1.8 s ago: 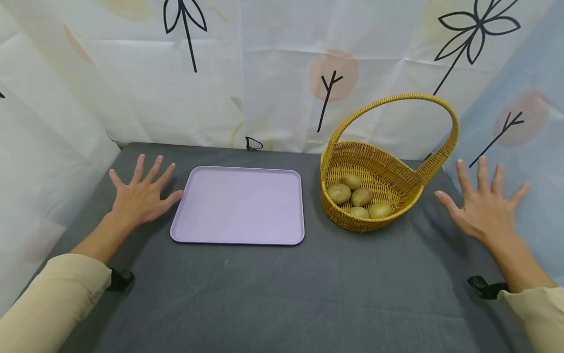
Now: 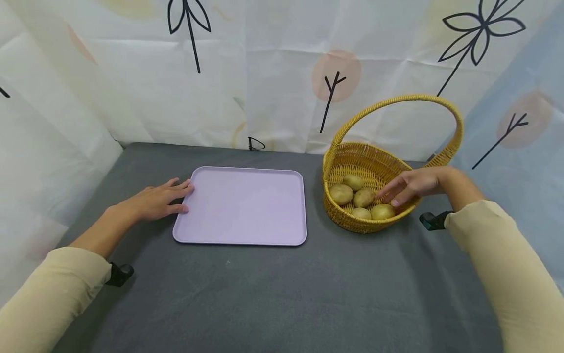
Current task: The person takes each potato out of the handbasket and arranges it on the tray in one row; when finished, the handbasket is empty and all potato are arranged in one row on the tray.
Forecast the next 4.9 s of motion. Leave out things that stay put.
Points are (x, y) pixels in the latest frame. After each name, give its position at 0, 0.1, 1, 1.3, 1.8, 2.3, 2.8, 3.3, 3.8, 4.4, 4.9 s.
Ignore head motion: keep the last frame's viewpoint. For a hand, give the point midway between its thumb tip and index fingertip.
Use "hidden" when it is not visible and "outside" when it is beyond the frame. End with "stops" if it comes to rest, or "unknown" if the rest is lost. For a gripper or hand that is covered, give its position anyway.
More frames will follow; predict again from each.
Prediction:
large yellow oval potato: (382, 212) (382, 212) (380, 212) (378, 211) (371, 196) (329, 192) (273, 205) (237, 212) (211, 223) (199, 228) (198, 227)
right hand: (384, 200) (383, 203) (376, 212) (376, 210) (367, 194) (327, 193) (270, 207) (233, 216) (204, 226) (194, 225) (214, 227)

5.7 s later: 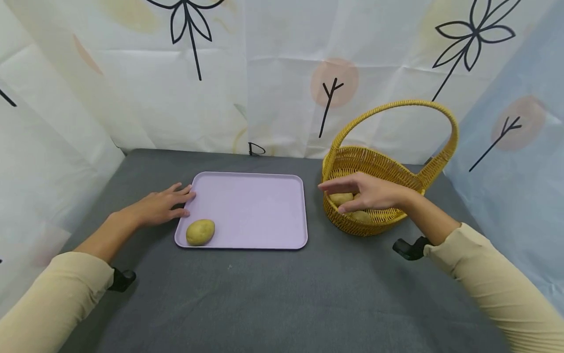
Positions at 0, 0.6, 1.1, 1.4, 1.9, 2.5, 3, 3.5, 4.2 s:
brownish oval potato: (361, 202) (361, 202) (361, 202) (361, 202) (361, 202) (362, 201) (363, 194) (349, 194) (279, 217)
right hand: (328, 199) (366, 191) (369, 194) (364, 197) (362, 199) (362, 198) (362, 191) (347, 191) (279, 216)

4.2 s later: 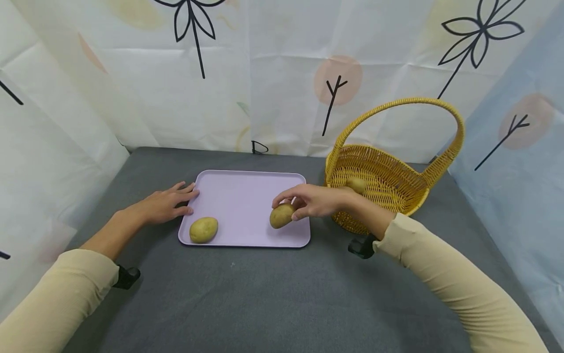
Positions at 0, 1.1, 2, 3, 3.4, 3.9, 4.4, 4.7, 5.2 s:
brownish oval potato: (282, 216) (229, 232) stops
small round yellow potato: (364, 216) (364, 216) (364, 216) (364, 216) (364, 216) (360, 216) (355, 214) stops
right hand: (281, 215) (228, 231) (241, 227) (349, 205) (360, 208) (358, 214) (355, 216) stops

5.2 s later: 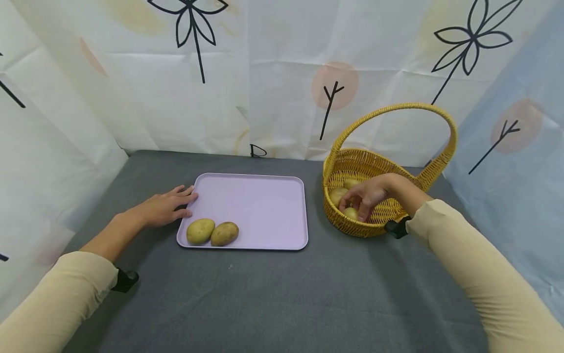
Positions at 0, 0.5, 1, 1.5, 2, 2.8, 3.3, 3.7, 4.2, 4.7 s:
small round yellow potato: (351, 214) (351, 202) (339, 197) (303, 205) (273, 221) (248, 236) stops
right hand: (351, 218) (350, 206) (339, 199) (302, 209) (271, 224) (244, 238) (240, 237) (240, 234) (277, 220) (333, 193)

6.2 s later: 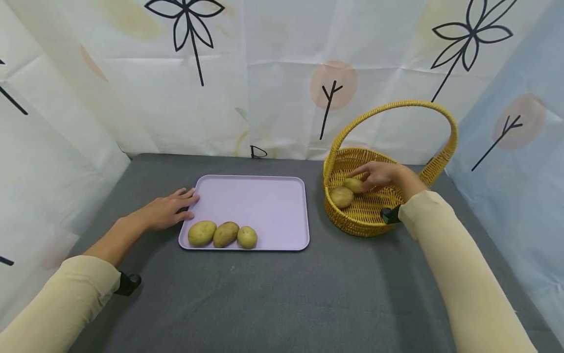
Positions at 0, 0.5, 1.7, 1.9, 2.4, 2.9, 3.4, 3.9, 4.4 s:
small yellow oval potato: (353, 185) (353, 184) (354, 194) (336, 204) (296, 229) (271, 239) (266, 237) stops
right hand: (354, 183) (352, 184) (350, 197) (334, 208) (293, 234) (269, 241) (264, 234) (269, 232) (310, 208)

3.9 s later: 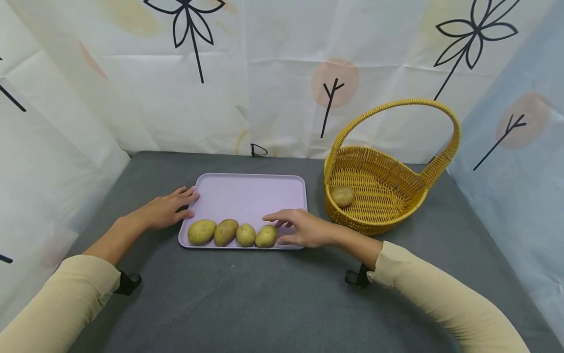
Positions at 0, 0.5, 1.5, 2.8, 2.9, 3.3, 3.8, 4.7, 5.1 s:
large round tan potato: (343, 196) (343, 196) (343, 196) (343, 195) (343, 195) (343, 192) (348, 193) (313, 223) (296, 236)
right hand: (269, 231) (311, 207) (347, 182) (342, 192) (341, 192) (341, 190) (347, 191) (312, 220) (296, 233)

